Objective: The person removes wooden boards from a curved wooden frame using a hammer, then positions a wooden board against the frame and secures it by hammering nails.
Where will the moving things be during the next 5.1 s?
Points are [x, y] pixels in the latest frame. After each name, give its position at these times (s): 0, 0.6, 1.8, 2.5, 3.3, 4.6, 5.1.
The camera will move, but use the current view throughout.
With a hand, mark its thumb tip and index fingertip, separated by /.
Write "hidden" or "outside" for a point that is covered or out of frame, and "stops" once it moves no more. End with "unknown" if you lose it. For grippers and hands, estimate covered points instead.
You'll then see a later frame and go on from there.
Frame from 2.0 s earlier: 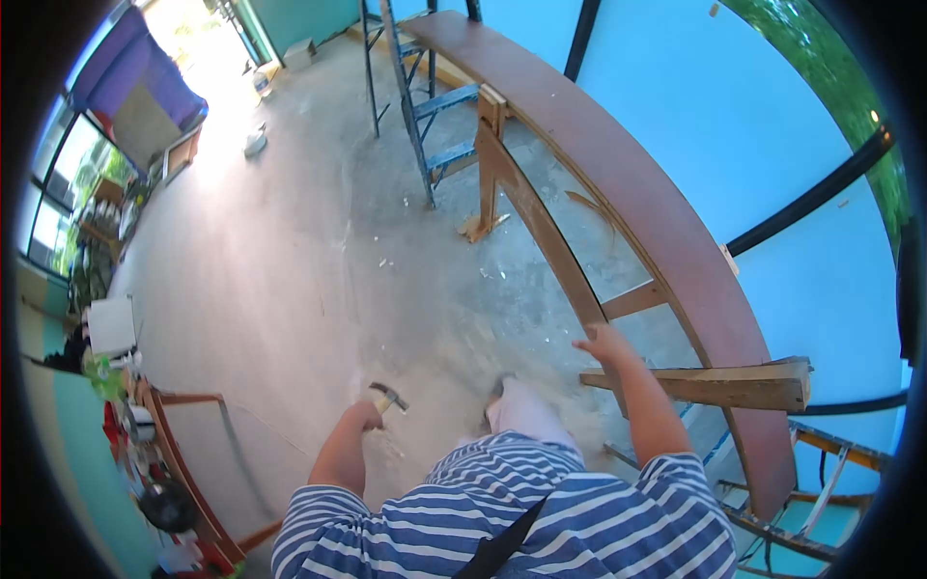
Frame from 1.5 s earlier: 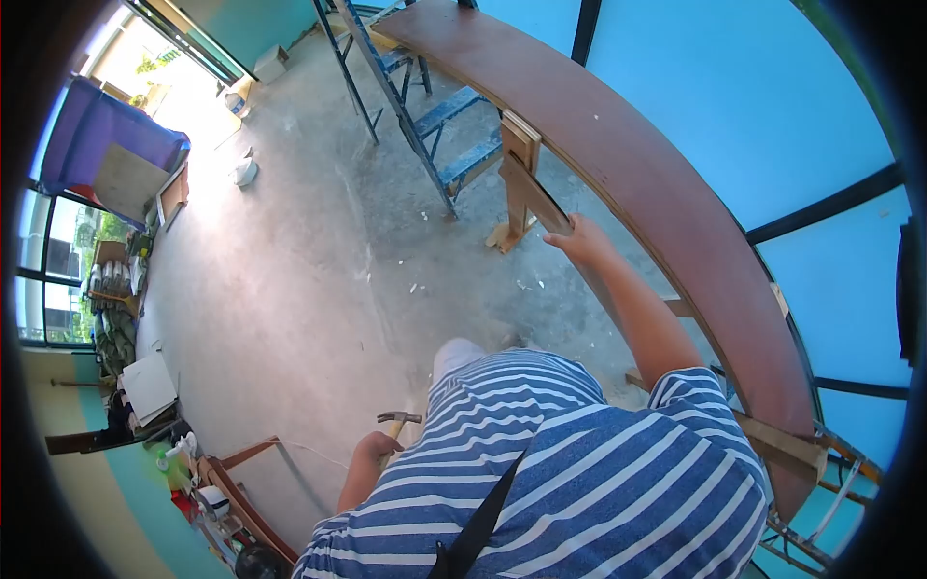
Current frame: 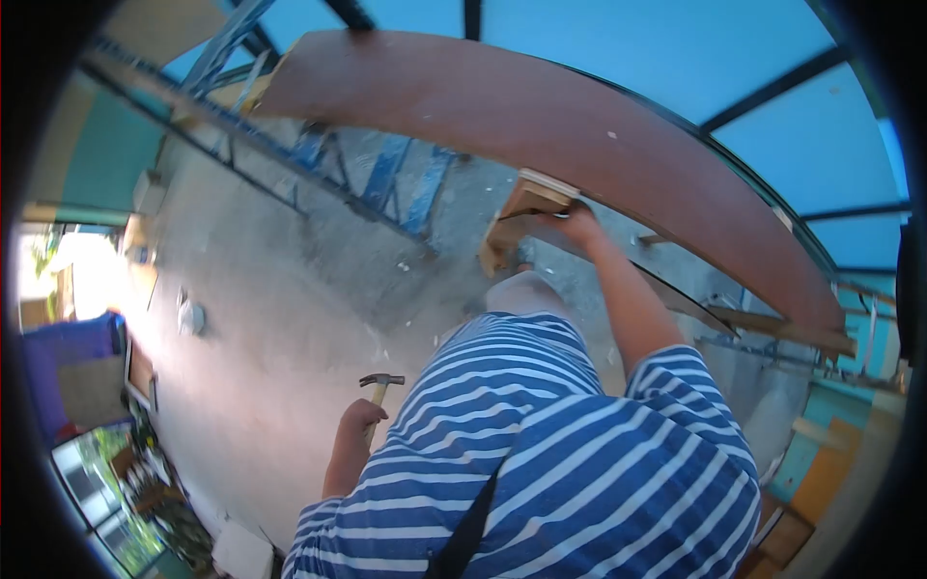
claw hammer with wooden handle: [375, 402] [372, 380] [370, 386] [376, 385] [377, 407] [443, 232] [623, 144]
left hand: [386, 419]/[379, 420] [383, 407]/[379, 397] [384, 407]/[376, 403] [386, 402]/[376, 403] [387, 421]/[378, 424] [446, 259]/[433, 240] [630, 161]/[617, 147]
right hand: [537, 220]/[548, 202] [536, 224]/[550, 202] [536, 222]/[551, 204] [533, 219]/[546, 195] [533, 217]/[545, 193] [688, 181]/[711, 174] [717, 217]/[736, 200]

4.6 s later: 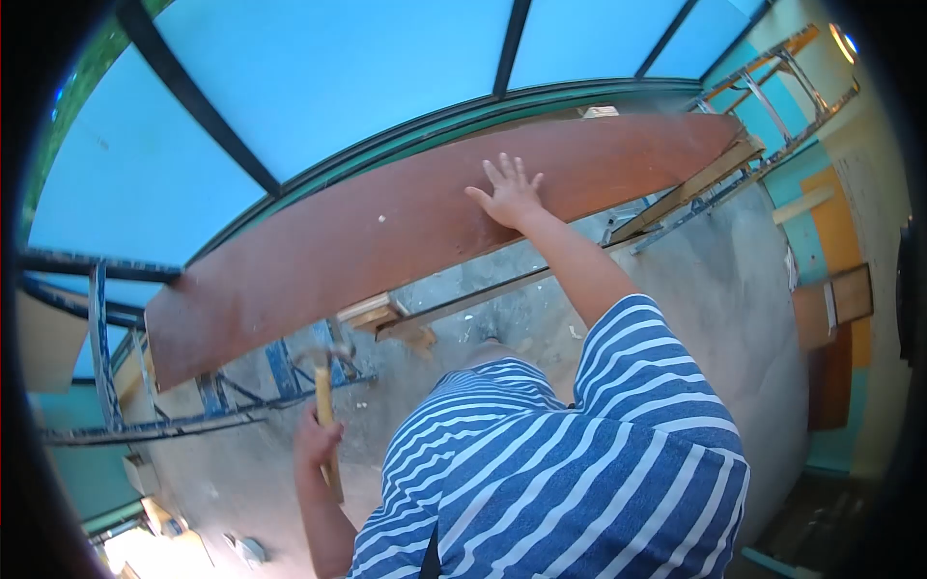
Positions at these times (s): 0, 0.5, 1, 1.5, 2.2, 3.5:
claw hammer with wooden handle: [324, 405] [390, 222] [385, 222] [386, 220] [388, 222] [361, 308]
left hand: [340, 423]/[324, 414] [403, 232]/[389, 228] [398, 235]/[389, 231] [399, 234]/[389, 227] [401, 235]/[391, 228] [389, 331]/[366, 324]
right hand: [468, 193]/[488, 161] [526, 188]/[534, 152] unknown

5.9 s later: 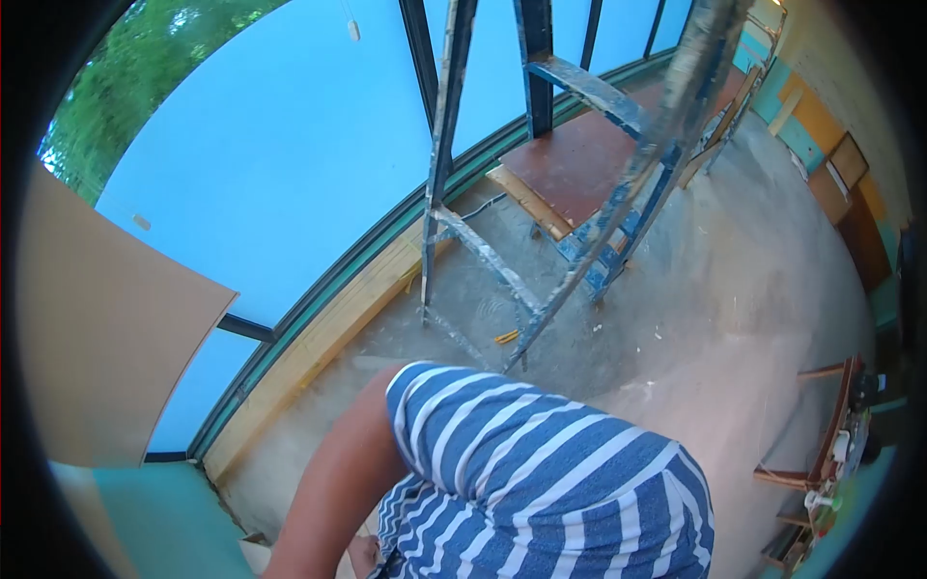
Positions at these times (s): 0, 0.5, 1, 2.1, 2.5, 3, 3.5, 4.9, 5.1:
claw hammer with wooden handle: hidden hidden hidden [462, 114] [507, 108] [611, 70] [690, 80] stops

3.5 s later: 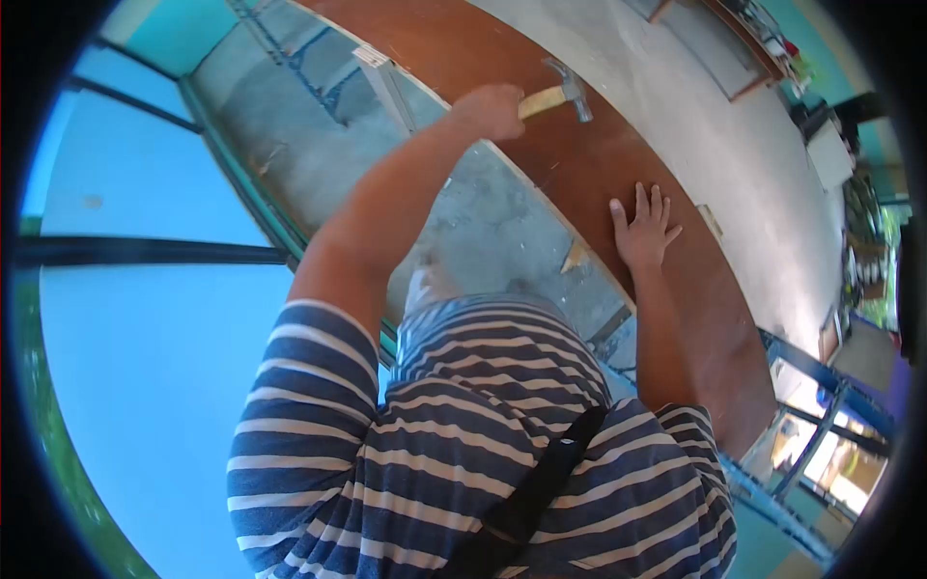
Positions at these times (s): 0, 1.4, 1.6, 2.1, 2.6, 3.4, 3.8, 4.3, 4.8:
claw hammer with wooden handle: [542, 101] [498, 88] stops
left hand: [517, 128]/[516, 113] [389, 78]/[354, 53] [388, 77]/[358, 53] [383, 38]/[373, 14] [412, 44]/[409, 27] [370, 65]/[346, 42] [350, 119]/[347, 99] [288, 165]/[284, 167] [294, 134]/[296, 132]

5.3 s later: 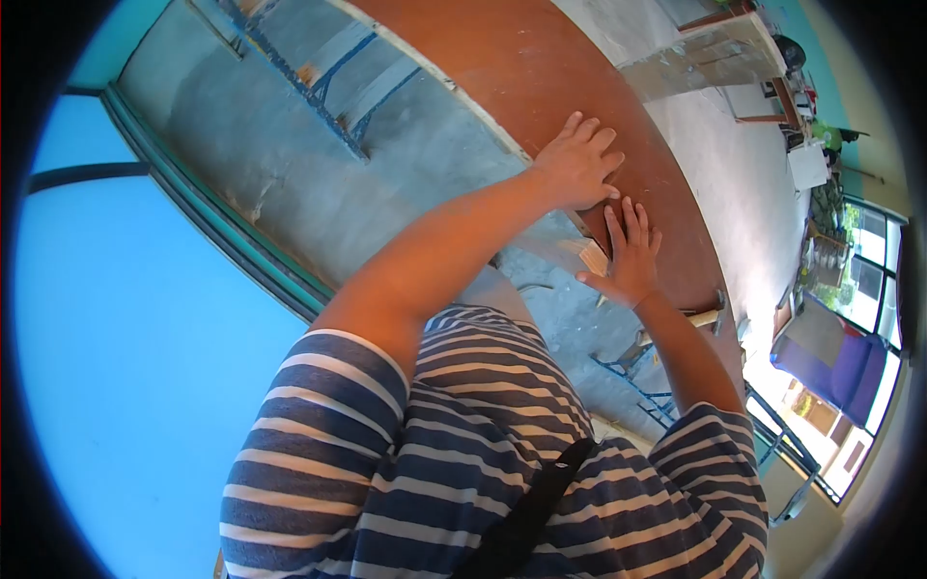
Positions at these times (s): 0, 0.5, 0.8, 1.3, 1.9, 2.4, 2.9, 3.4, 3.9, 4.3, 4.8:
left hand: [613, 193]/[618, 154] [617, 189]/[618, 147] [618, 190]/[617, 148] [615, 198]/[631, 159] [625, 223]/[643, 189] [631, 247]/[651, 207] [634, 251]/[653, 216] [635, 210]/[638, 204] [622, 202]/[623, 193] [670, 316]/[676, 300] [690, 347]/[701, 324]
right hand: [578, 274]/[611, 209] [595, 280]/[610, 214] [596, 278]/[613, 213] [628, 259]/[656, 221] [652, 252]/[653, 240] [658, 263]/[653, 249] [564, 347]/[564, 338] [515, 376]/[514, 376] [521, 385]/[519, 385] [496, 421]/[493, 422] [523, 469]/[514, 468]

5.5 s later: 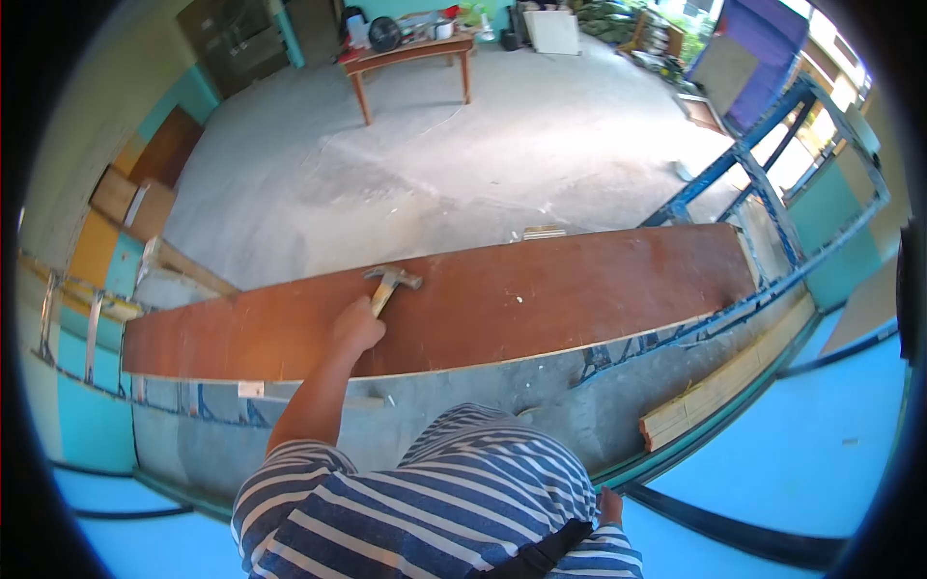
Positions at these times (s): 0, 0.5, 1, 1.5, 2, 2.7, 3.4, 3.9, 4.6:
claw hammer with wooden handle: [380, 298] [401, 327] [411, 329] [410, 334] [410, 332] [416, 330] [416, 326] [423, 321] hidden
left hand: [374, 324]/[369, 312] [414, 320]/[401, 307] [423, 332]/[401, 317] [423, 334]/[401, 318] [424, 333]/[402, 316] [424, 331]/[404, 315] [419, 329]/[404, 310] [293, 468]/[277, 467] [200, 508]/[198, 513]
right hand: [603, 487]/[595, 494] [635, 404]/[635, 411] [647, 387]/[648, 392] [655, 394]/[655, 398] [607, 300]/[610, 271] [582, 292]/[598, 257] [575, 300]/[591, 262] [514, 244]/[527, 233] [167, 446]/[166, 437]

